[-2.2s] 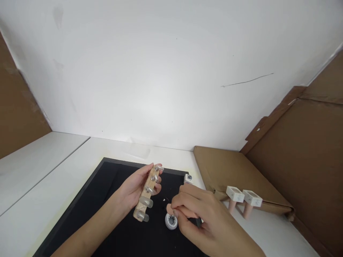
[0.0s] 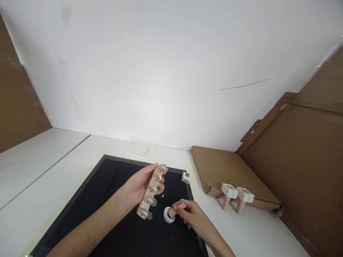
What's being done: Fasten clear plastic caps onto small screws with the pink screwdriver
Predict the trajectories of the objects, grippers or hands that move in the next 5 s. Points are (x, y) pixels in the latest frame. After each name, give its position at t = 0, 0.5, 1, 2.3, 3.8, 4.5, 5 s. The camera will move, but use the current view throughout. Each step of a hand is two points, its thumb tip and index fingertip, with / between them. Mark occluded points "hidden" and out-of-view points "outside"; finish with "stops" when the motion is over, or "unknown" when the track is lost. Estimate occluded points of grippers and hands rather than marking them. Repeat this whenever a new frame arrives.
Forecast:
wooden stand with clear nail tips: (151, 191) (151, 190) (153, 191) (153, 188) (153, 188) (149, 180) (151, 168)
pink-handled brush tool: (178, 208) (182, 204) (197, 179) (179, 184) (180, 188) (185, 170) hidden
left hand: (160, 164)/(163, 166) (160, 164)/(163, 166) (161, 162)/(166, 164) (159, 159)/(166, 160) (158, 158)/(165, 159) (150, 156)/(153, 156) (140, 149)/(141, 146)
right hand: (170, 205)/(169, 204) (176, 195)/(176, 208) (191, 172)/(182, 176) (176, 184)/(168, 184) (176, 188)/(166, 188) (181, 173)/(170, 164) (158, 174)/(158, 186)

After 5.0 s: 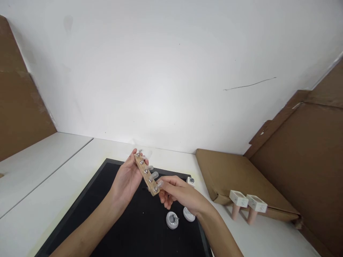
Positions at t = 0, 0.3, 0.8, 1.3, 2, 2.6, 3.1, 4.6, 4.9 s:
wooden stand with clear nail tips: (146, 173) (152, 170) (156, 178) (157, 190) (163, 196) (162, 196) (162, 196) (161, 192) (161, 191)
pink-handled brush tool: hidden hidden hidden (206, 188) (195, 200) (196, 202) (197, 202) (191, 186) (191, 187)
left hand: (135, 154)/(136, 151) (148, 153)/(153, 152) (158, 173)/(161, 163) (163, 183)/(163, 176) (167, 189)/(169, 181) (167, 188)/(169, 182) (167, 188)/(169, 182) (165, 181)/(168, 177) (165, 180)/(167, 175)
right hand: (153, 180)/(153, 193) (156, 177)/(158, 190) (166, 184)/(169, 197) (207, 188)/(190, 173) (189, 198)/(178, 196) (189, 198)/(178, 197) (191, 198)/(179, 196) (181, 179)/(181, 185) (181, 181)/(181, 185)

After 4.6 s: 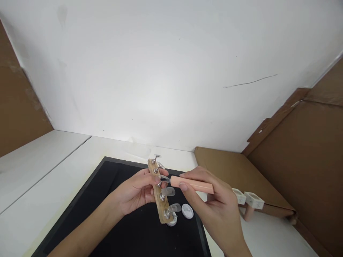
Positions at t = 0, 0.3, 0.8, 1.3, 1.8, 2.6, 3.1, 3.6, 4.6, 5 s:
wooden stand with clear nail tips: (160, 191) (160, 190) (159, 190) (158, 190) (158, 190) (157, 180) (156, 182) (155, 185) (157, 188) (153, 182)
pink-handled brush tool: (191, 185) (191, 186) (192, 187) (193, 188) (193, 188) (194, 192) (196, 190) (201, 186) (194, 190) (198, 184)
left hand: (164, 179)/(167, 175) (164, 178)/(165, 173) (163, 178)/(165, 172) (163, 178)/(165, 173) (161, 180)/(163, 173) (166, 178)/(164, 175) (163, 186)/(162, 182) (161, 188)/(164, 182) (157, 190)/(167, 184) (155, 186)/(164, 178)
right hand: (180, 178)/(180, 183) (181, 179)/(180, 184) (182, 179)/(182, 184) (184, 180)/(183, 186) (183, 181)/(183, 187) (182, 185)/(183, 189) (186, 185)/(187, 192) (192, 180)/(190, 185) (185, 187)/(183, 193) (189, 184)/(180, 176)

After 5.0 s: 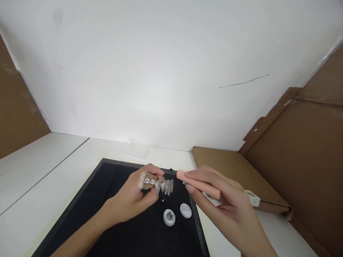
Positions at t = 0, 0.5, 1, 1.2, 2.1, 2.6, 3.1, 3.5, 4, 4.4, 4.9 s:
wooden stand with clear nail tips: (152, 183) (153, 183) (155, 188) (155, 188) (157, 190) (157, 191) (155, 187) (158, 190) (156, 188) (154, 183) (150, 182)
pink-handled brush tool: (197, 184) (200, 195) (196, 193) (195, 194) (196, 194) (196, 191) (205, 194) (195, 192) (196, 186) (196, 194) (201, 183)
left hand: (154, 187)/(163, 178) (156, 188)/(164, 179) (159, 193)/(166, 186) (160, 192)/(167, 186) (159, 196)/(169, 187) (159, 196)/(169, 187) (158, 191)/(166, 183) (161, 193)/(169, 183) (161, 193)/(167, 185) (161, 183)/(162, 177) (157, 176)/(156, 170)
right hand: (188, 184)/(179, 177) (186, 192)/(186, 186) (187, 190)/(188, 196) (188, 190)/(188, 199) (189, 188)/(191, 199) (189, 185)/(191, 195) (194, 187)/(197, 197) (187, 186)/(191, 200) (189, 181)/(190, 191) (188, 190)/(190, 200) (195, 178)/(194, 183)

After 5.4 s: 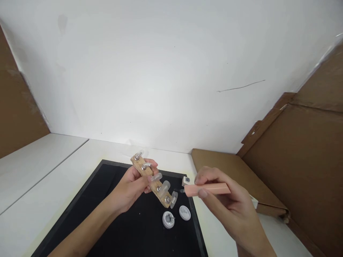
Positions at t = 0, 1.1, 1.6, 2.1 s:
pink-handled brush tool: (206, 189) (176, 200) (170, 210) (203, 187)
left hand: (157, 172)/(156, 166) (155, 171)/(154, 165) (155, 171)/(155, 165) (164, 179)/(161, 174)
right hand: (195, 183)/(195, 190) (168, 208)/(168, 204) (163, 214)/(161, 208) (194, 184)/(188, 179)

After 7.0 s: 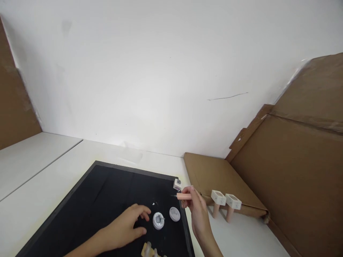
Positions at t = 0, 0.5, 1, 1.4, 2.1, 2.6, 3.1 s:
pink-handled brush tool: (184, 196) (183, 197) (190, 180) (176, 181) (176, 185) (185, 180) (177, 181)
small white gel jar: (158, 221) (156, 201) (150, 178) (153, 184) (153, 187) (151, 185) (155, 191)
left hand: (142, 238)/(152, 216) (155, 207)/(157, 196) (148, 177)/(153, 168) (145, 176)/(155, 164) (144, 178)/(157, 167) (144, 179)/(155, 165) (148, 184)/(161, 169)
right hand: (184, 186)/(181, 183) (188, 184)/(180, 194) (190, 164)/(185, 185) (178, 178)/(169, 184) (174, 183)/(168, 188) (188, 173)/(178, 183) (175, 178)/(172, 185)

